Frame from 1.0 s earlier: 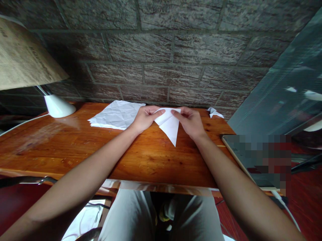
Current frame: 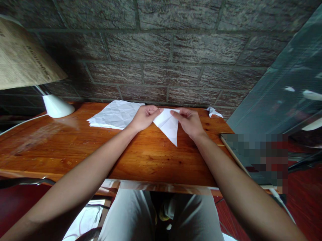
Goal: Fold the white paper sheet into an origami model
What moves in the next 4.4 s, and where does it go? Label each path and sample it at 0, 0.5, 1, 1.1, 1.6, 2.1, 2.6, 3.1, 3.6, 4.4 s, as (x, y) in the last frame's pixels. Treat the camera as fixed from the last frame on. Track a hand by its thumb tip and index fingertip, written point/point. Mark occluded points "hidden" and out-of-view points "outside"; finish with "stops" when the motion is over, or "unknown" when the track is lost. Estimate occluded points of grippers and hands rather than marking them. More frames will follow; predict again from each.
left hand: (166, 110)/(161, 116) (168, 113)/(160, 125) (170, 118)/(169, 119) (170, 118)/(170, 119) (170, 119)/(168, 119) (170, 116)/(169, 117) (167, 113)/(165, 114) (165, 111)/(167, 114) (166, 118)/(167, 112) (164, 110)/(162, 109)

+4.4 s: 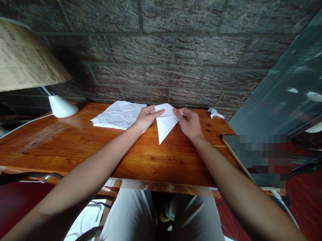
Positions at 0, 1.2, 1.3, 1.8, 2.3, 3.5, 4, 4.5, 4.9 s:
folded white origami paper: (166, 120) (165, 119) (166, 118) (166, 118) (163, 114) (158, 115) (154, 123) (155, 127) (155, 127)
left hand: (166, 111)/(164, 109) (164, 110)/(163, 108) (165, 112)/(163, 108) (161, 104)/(161, 107) (166, 111)/(163, 107) (161, 105)/(157, 112) (160, 104)/(157, 112) (163, 114)/(160, 113) (161, 108)/(154, 117)
right hand: (173, 109)/(173, 115) (173, 110)/(174, 116) (173, 110)/(174, 115) (175, 109)/(175, 115) (173, 109)/(172, 113) (167, 113)/(169, 118) (163, 118)/(165, 122) stops

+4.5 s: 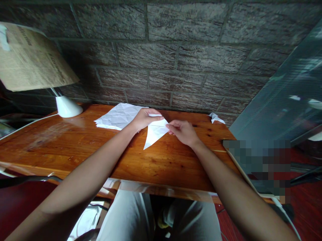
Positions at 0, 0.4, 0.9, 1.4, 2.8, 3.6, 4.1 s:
folded white origami paper: (156, 130) (157, 130) (158, 128) (163, 137) (166, 128) (163, 123) (164, 130)
left hand: (165, 117)/(161, 116) (163, 112)/(156, 120) (154, 105)/(147, 117) (167, 121)/(165, 118) (168, 115)/(166, 120) (165, 113)/(162, 112) (168, 117)/(166, 117)
right hand: (166, 124)/(167, 129) (165, 123)/(167, 127) (168, 121)/(170, 126) (168, 125)/(169, 128) (169, 124)/(169, 124) (171, 120)/(172, 116) (167, 126)/(168, 126)

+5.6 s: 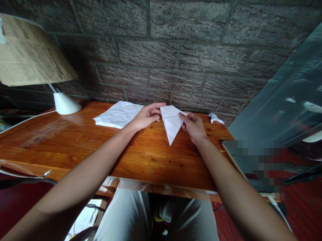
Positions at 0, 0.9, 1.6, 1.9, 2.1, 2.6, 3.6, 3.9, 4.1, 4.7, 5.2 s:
folded white origami paper: (172, 122) (162, 122) (162, 126) (161, 127) (162, 125) (165, 122) (165, 127) (164, 129) (164, 130) (170, 134) (169, 135)
left hand: (163, 118)/(167, 105) (166, 114)/(165, 106) (162, 114)/(162, 110) (161, 112)/(161, 111) (162, 110)/(161, 112) (162, 107)/(163, 109) (166, 114)/(167, 111) (166, 112)/(166, 112) (166, 113)/(167, 112) (168, 118)/(168, 116) (168, 120)/(168, 116)
right hand: (177, 112)/(179, 115) (169, 115)/(168, 119) (167, 118)/(167, 113) (166, 120)/(169, 117) (166, 119)/(169, 115) (170, 115)/(171, 112) (168, 119)/(168, 113) (168, 119)/(167, 114) (169, 118)/(167, 114) (171, 117)/(169, 117) (171, 120)/(171, 117)

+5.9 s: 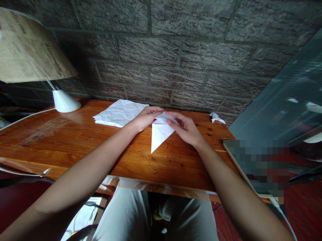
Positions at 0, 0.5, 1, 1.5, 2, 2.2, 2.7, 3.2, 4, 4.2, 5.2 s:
folded white origami paper: (162, 130) (163, 131) (164, 132) (167, 127) (166, 125) (168, 123) (167, 121) (168, 122) (169, 126) (168, 129) (170, 134)
left hand: (167, 113)/(166, 113) (169, 111)/(169, 116) (169, 117)/(168, 115) (170, 119)/(169, 116) (169, 111)/(169, 115) (170, 111)/(171, 114) (171, 114)/(168, 112) (170, 111)/(168, 115) (173, 119)/(170, 121) (174, 123)/(170, 124) (177, 126)/(171, 131)
right hand: (167, 120)/(164, 115) (170, 117)/(169, 116) (169, 118)/(169, 114) (170, 116)/(170, 116) (169, 119)/(168, 118) (171, 117)/(171, 115) (171, 116)/(170, 114) (171, 116)/(169, 116) (176, 112)/(175, 111) (173, 115)/(173, 114) (172, 114)/(170, 118)

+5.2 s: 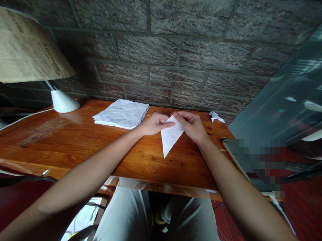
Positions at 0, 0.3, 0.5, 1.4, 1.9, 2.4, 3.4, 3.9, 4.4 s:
folded white origami paper: (171, 133) (169, 127) (170, 127) (167, 131) (168, 130) (167, 122) (169, 126) (168, 124) (168, 116)
left hand: (177, 125)/(171, 130) (174, 117)/(170, 124) (174, 116)/(173, 122) (174, 120)/(171, 116) (173, 120)/(171, 116) (170, 116)/(165, 109) (172, 122)/(168, 123) (171, 122)/(169, 121) (169, 113)/(166, 112)
right hand: (172, 114)/(170, 117) (175, 113)/(172, 118) (176, 111)/(175, 118) (172, 116)/(173, 116) (172, 114)/(172, 115) (168, 119)/(169, 119) (165, 130)/(164, 127) (167, 126)/(166, 128) (173, 117)/(177, 116)

